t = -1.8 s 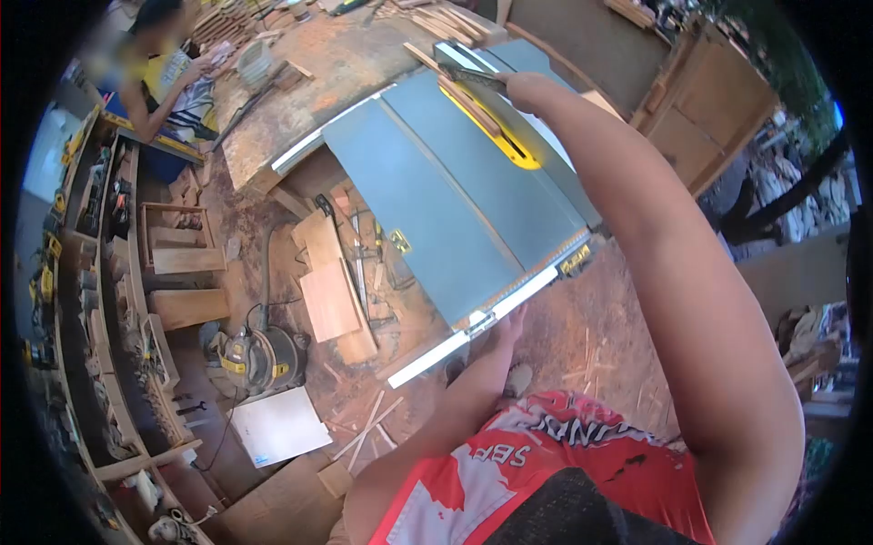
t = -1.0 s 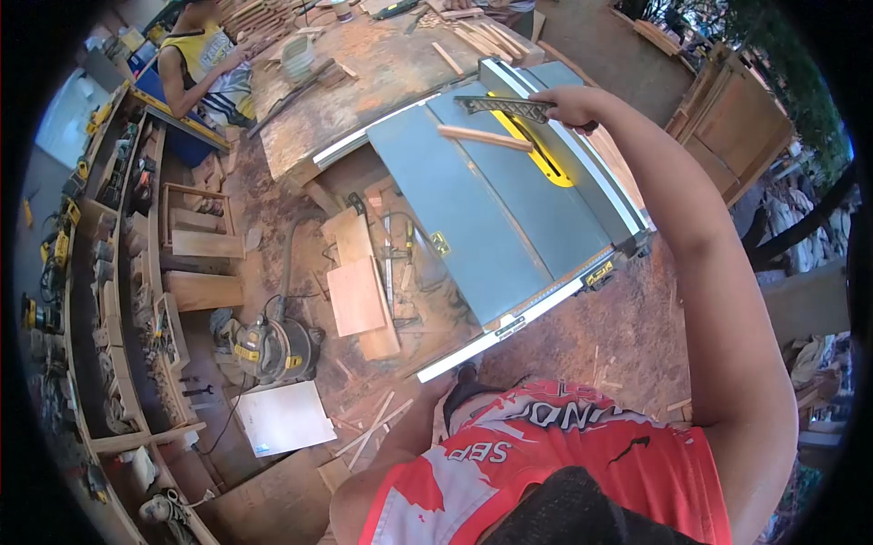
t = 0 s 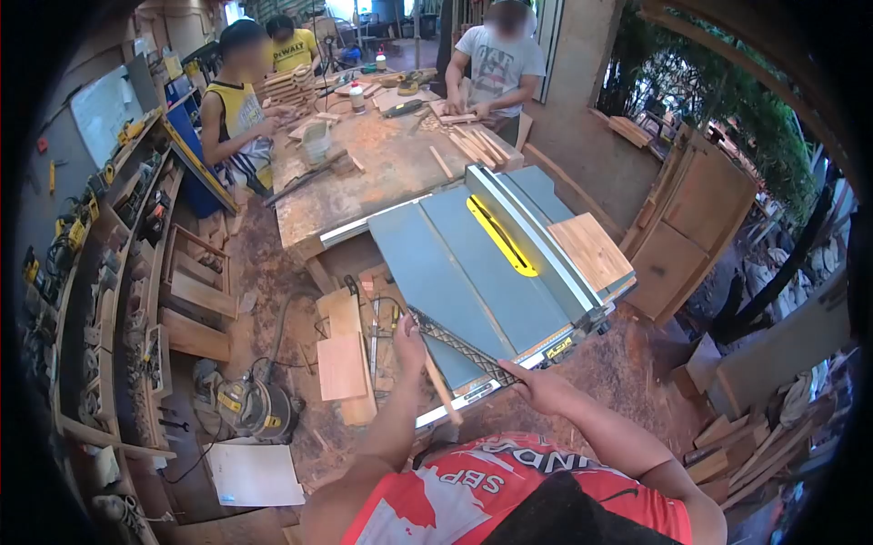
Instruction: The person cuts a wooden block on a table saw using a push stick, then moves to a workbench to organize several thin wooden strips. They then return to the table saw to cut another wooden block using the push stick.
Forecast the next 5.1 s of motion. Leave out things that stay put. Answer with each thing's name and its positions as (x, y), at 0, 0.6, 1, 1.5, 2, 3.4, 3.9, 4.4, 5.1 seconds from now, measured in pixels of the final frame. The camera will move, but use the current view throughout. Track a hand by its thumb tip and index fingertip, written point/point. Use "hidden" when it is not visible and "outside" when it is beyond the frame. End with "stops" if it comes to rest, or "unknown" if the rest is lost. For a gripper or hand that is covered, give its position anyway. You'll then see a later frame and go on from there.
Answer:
black lattice push stick: (467, 350) (453, 336) (447, 322) (447, 316) (458, 330) (677, 310) (652, 242) (605, 181) (552, 150)
narrow wooden offcut: (439, 386) (415, 391) (400, 394) (400, 394) (400, 394) hidden hidden hidden hidden
left hand: (415, 323)/(408, 311) (392, 335)/(393, 330) (394, 309)/(396, 302) (396, 303)/(396, 295) (412, 309)/(404, 295) (665, 235)/(664, 223) (625, 187)/(620, 178) (564, 152)/(557, 147) (454, 148)/(447, 151)
right hand: (516, 385)/(503, 357) (495, 378)/(493, 350) (481, 368)/(484, 343) (479, 367)/(480, 343) (496, 376)/(497, 353) (699, 331)/(697, 326) (677, 253)/(675, 251) (634, 192)/(632, 190) (577, 146)/(576, 145)

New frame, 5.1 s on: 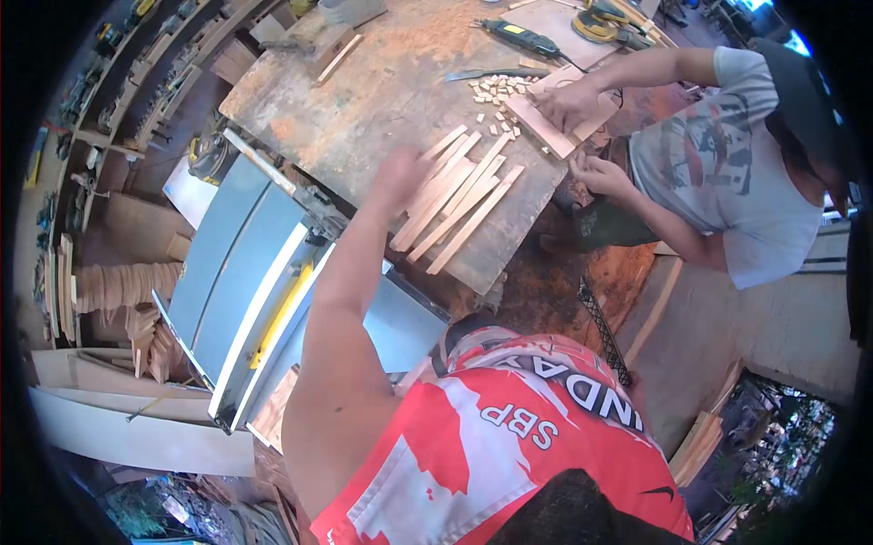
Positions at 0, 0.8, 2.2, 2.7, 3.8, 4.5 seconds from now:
black lattice push stick: (604, 331) (592, 300) (598, 304) (598, 305) hidden hidden
thin wooden strip: (436, 149) (426, 146) (410, 144) (410, 144) (410, 144) (421, 133)
thin wooden strip: (475, 219) (475, 219) (475, 219) (475, 219) (490, 210) (456, 190)
thin wooden strip: (456, 218) (456, 218) (456, 218) (465, 205) (462, 168) hidden
thin wooden strip: (475, 174) (475, 174) (467, 168) (457, 153) (457, 153) hidden
bunch of thin wooden strips: (434, 195) (434, 197) (429, 165) (429, 165) (429, 165) (446, 164)
left hand: (425, 161)/(419, 152) (435, 185)/(425, 161) (448, 179)/(441, 161) (478, 204)/(471, 183) (492, 208)/(492, 172) (460, 171)/(420, 129)
right hand: (619, 380)/(623, 378) (623, 341)/(627, 336) (626, 348)/(628, 344) (628, 350)/(630, 346) (619, 351)/(622, 349) (617, 353)/(619, 351)

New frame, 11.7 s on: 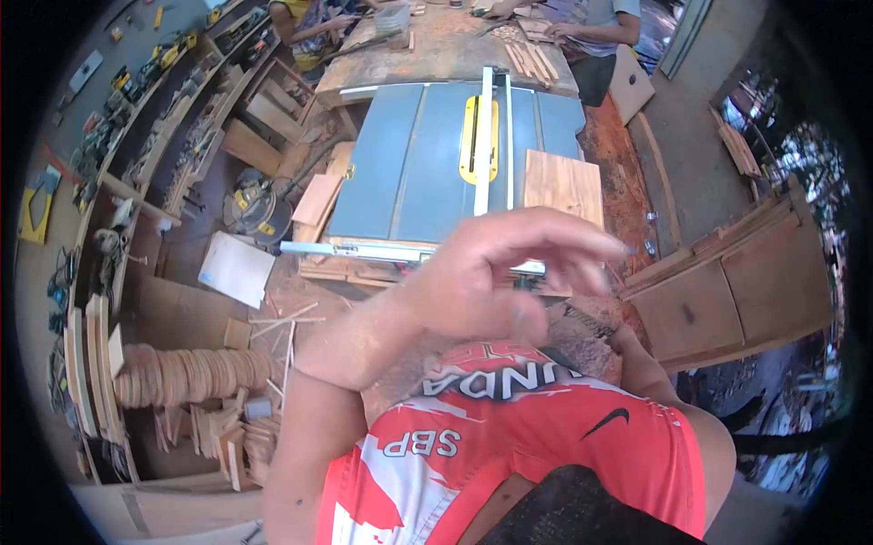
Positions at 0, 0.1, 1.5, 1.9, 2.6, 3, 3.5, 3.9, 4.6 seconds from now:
black lattice push stick: hidden (613, 315) (625, 194) (595, 125) (440, 142) (474, 138) (457, 128) (460, 129) (507, 133)
square wooden board: (562, 189) (562, 189) (646, 232) (534, 201) (320, 193) (357, 196) (405, 207) (407, 208) (417, 206)
left hand: (563, 307)/(606, 268) (522, 287)/(538, 256) (579, 224)/(578, 223) (452, 175)/(464, 162) (311, 227)/(322, 217) (345, 236)/(363, 229) (427, 280)/(431, 289) (375, 223)/(378, 183) (404, 234)/(397, 190)

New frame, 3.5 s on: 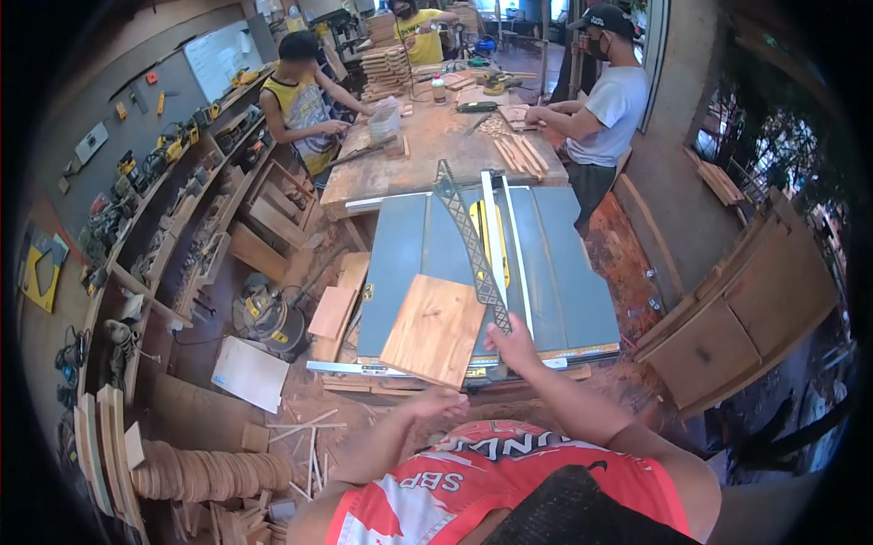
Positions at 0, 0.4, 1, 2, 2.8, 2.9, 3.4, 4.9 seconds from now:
black lattice push stick: (473, 248) (475, 248) (519, 246) (524, 252) (549, 196) (549, 196) (556, 204) (565, 203)
square wooden board: (434, 330) (433, 328) (442, 325) (447, 309) (457, 309) (456, 308) (455, 308) hidden
left hand: (459, 392)/(463, 399) (402, 343)/(400, 303) (432, 350)/(419, 308) (415, 349)/(421, 301) (414, 303)/(408, 287) stops
right hand: (489, 322)/(490, 319) (488, 323)/(493, 319) (502, 312)/(506, 317) (509, 306)/(512, 311) (559, 217)/(560, 204) (558, 215)/(558, 205) (566, 225)/(566, 214) (576, 227)/(576, 219)

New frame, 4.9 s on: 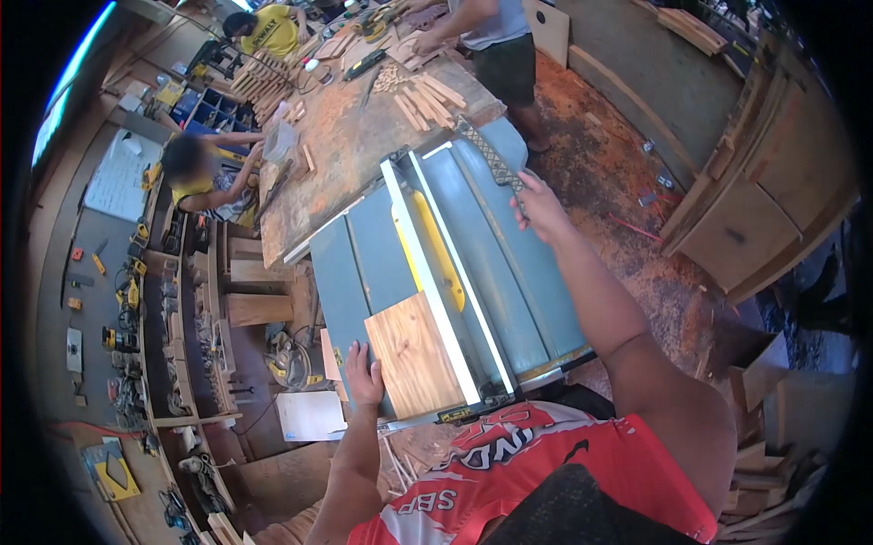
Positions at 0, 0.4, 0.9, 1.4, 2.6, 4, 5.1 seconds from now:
black lattice push stick: (494, 161) (494, 155) (506, 144) (523, 155) (523, 223) (541, 259) (542, 259)
right hand: (520, 191)/(519, 171) (521, 185)/(519, 166) (526, 156)/(518, 137) (532, 174)/(524, 154) (550, 280)/(562, 257) (541, 318)/(568, 305) (543, 315)/(570, 302)

